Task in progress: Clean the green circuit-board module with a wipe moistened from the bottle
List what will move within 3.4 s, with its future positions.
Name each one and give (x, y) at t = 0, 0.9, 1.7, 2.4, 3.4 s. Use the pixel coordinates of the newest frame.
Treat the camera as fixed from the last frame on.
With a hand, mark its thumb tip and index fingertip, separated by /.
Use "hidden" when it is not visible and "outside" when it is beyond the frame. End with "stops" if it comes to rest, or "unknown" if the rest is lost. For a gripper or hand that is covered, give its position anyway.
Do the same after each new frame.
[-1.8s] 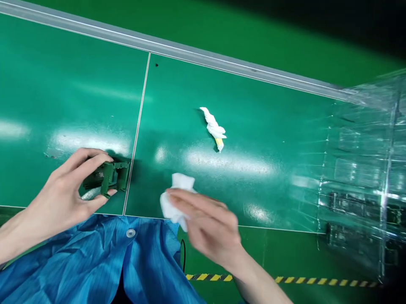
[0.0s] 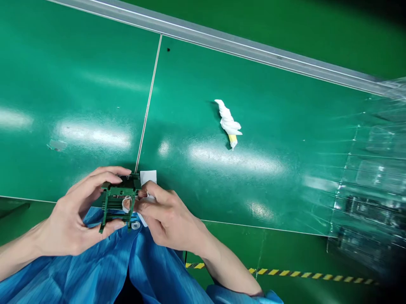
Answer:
green circuit-board module: (121, 200) (120, 179) (119, 173) (113, 165) (122, 202)
crumpled white wipe: (147, 187) (185, 182) (188, 198) (158, 232) (149, 166)
left hand: (118, 212)/(123, 181) (124, 197)/(119, 163) (124, 188)/(113, 155) (124, 179)/(108, 150) (136, 206)/(138, 181)
right hand: (144, 204)/(129, 207) (187, 182)/(183, 174) (186, 204)/(181, 197) (166, 234)/(158, 214) (146, 187)/(135, 184)

